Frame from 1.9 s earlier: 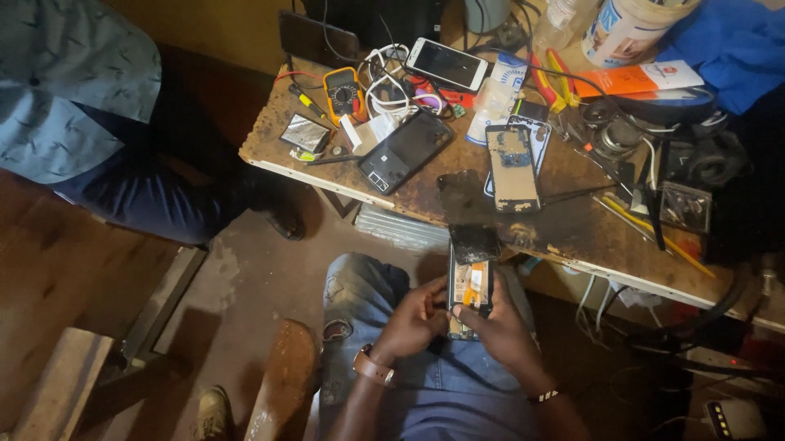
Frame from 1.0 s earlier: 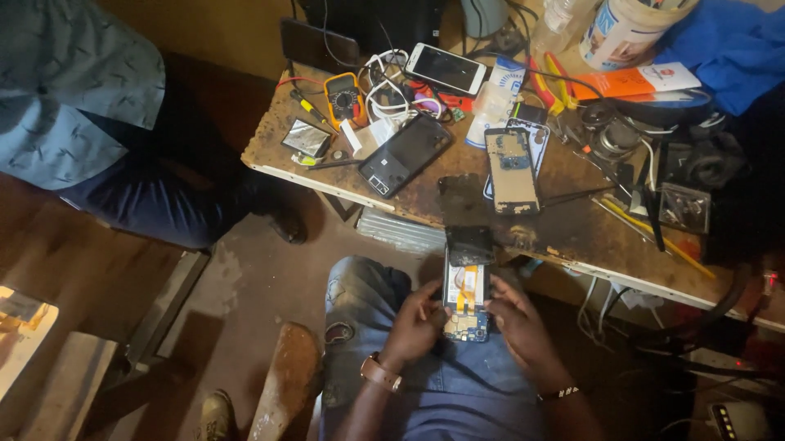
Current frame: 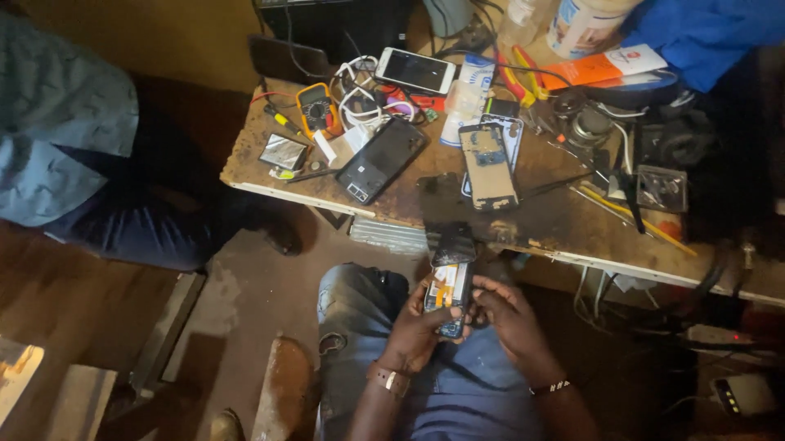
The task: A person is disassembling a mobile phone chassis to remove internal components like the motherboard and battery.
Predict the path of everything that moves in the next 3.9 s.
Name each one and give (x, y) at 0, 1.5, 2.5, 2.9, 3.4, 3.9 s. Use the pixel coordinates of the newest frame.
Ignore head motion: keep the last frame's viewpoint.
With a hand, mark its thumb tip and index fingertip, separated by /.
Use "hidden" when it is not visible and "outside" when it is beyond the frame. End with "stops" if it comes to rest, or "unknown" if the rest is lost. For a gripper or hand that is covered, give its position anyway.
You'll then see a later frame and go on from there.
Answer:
right hand: (477, 292)/(467, 279) (468, 300)/(468, 303) stops

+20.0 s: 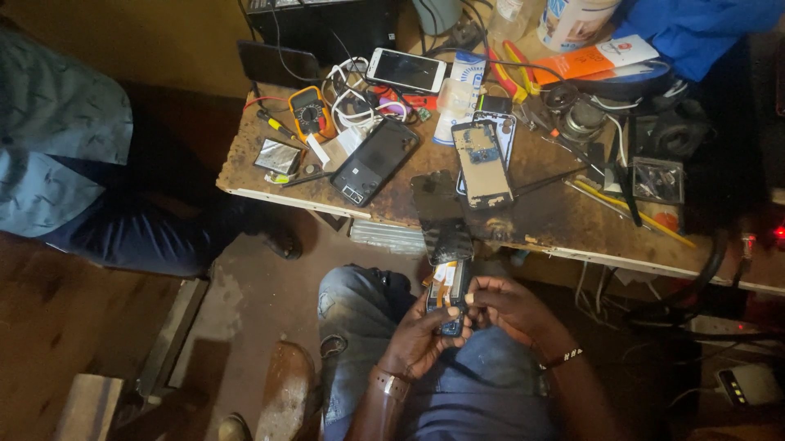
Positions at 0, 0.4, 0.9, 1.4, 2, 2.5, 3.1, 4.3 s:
opened phone chassis with attached cracked screen: (448, 293) (449, 293) (447, 294) (450, 291) (447, 292) (450, 292) (451, 294) (458, 312)
left hand: (457, 309)/(457, 289) (457, 309)/(454, 285) (457, 311)/(453, 285) (456, 308)/(456, 285) (447, 311)/(448, 286) (451, 310)/(450, 278) (432, 296)/(459, 278) (546, 250)/(539, 262)
right hand: (467, 298)/(470, 301) (467, 297)/(469, 303) (468, 296)/(469, 308) (466, 298)/(466, 309) (464, 293)/(454, 291) (468, 293)/(456, 267) (475, 285)/(457, 261) (469, 282)/(455, 265)

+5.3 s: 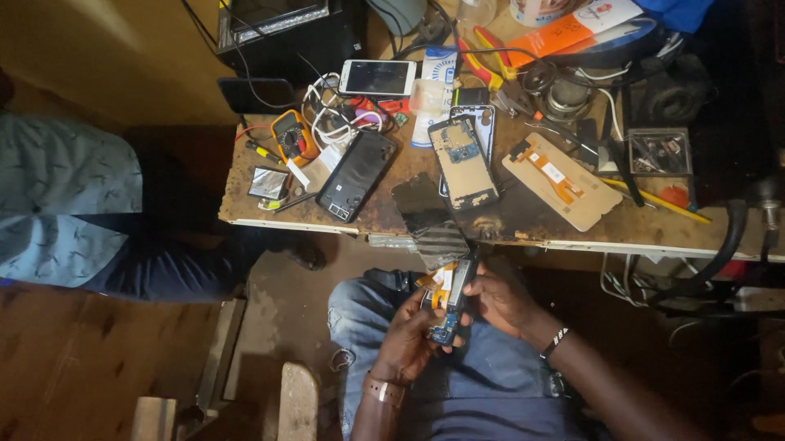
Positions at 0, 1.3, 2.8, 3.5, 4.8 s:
left hand: (445, 312)/(447, 283) (452, 329)/(445, 280) stops
right hand: (465, 289)/(450, 276) (465, 284)/(490, 300) (434, 311)/(446, 321) (444, 312)/(442, 318) (439, 302)/(445, 287)

